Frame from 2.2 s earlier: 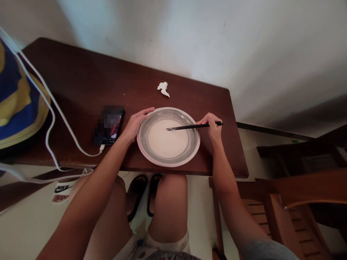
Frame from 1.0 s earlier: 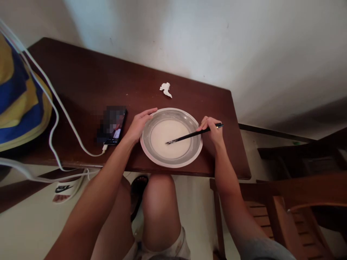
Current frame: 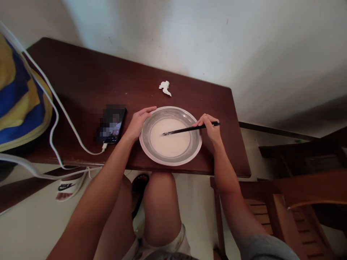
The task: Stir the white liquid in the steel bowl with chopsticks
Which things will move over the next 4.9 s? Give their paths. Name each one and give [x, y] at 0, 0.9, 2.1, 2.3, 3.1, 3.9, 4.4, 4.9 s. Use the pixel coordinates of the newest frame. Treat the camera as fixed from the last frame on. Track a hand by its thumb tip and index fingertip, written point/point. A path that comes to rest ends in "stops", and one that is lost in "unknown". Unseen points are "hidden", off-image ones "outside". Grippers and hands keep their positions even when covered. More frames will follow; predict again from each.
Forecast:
pair of black chopsticks: [191, 129] [194, 126] [190, 130] [200, 128] [196, 127] [193, 128] [195, 128] [199, 128]
right hand: [204, 116]/[200, 127] [207, 114]/[202, 125] [203, 117]/[199, 128] [214, 113]/[207, 126] [210, 114]/[205, 126] [206, 115]/[202, 126] [208, 114]/[204, 126] [213, 113]/[207, 126]

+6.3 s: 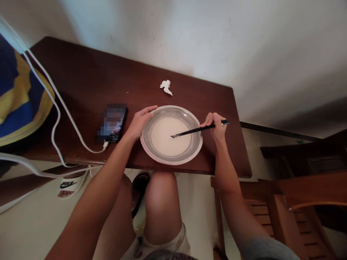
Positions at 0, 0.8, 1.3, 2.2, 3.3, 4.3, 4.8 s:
pair of black chopsticks: [200, 129] [200, 125] [200, 129] [202, 128] [190, 131] [196, 126] [199, 127]
right hand: [214, 113]/[208, 127] [213, 112]/[207, 125] [213, 113]/[207, 127] [216, 112]/[209, 126] [202, 117]/[199, 128] [209, 113]/[204, 125] [212, 113]/[206, 126]

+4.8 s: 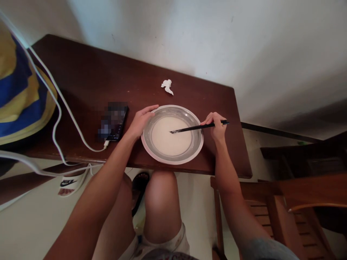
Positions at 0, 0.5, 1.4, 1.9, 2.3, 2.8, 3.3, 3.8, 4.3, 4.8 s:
pair of black chopsticks: [200, 127] [198, 131] [197, 133] [191, 132] [192, 131] [194, 126] [199, 126] [201, 128] [197, 131] [192, 131]
right hand: [213, 113]/[207, 126] [210, 115]/[206, 128] [209, 116]/[205, 129] [205, 118]/[201, 129] [205, 116]/[202, 128] [205, 115]/[202, 126] [212, 113]/[207, 125] [214, 113]/[208, 127] [209, 115]/[205, 128] [204, 117]/[201, 128]

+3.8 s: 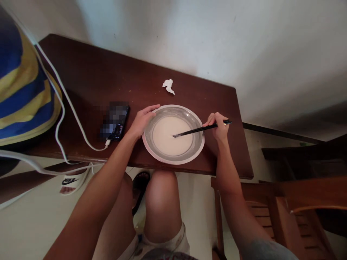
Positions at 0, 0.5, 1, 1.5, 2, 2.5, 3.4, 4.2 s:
pair of black chopsticks: [202, 129] [198, 131] [193, 131] [194, 128] [197, 126] [202, 127] stops
right hand: [216, 113]/[210, 127] [210, 115]/[206, 128] [206, 117]/[203, 128] [206, 116]/[203, 126] [209, 114]/[205, 125] [216, 112]/[210, 126] stops

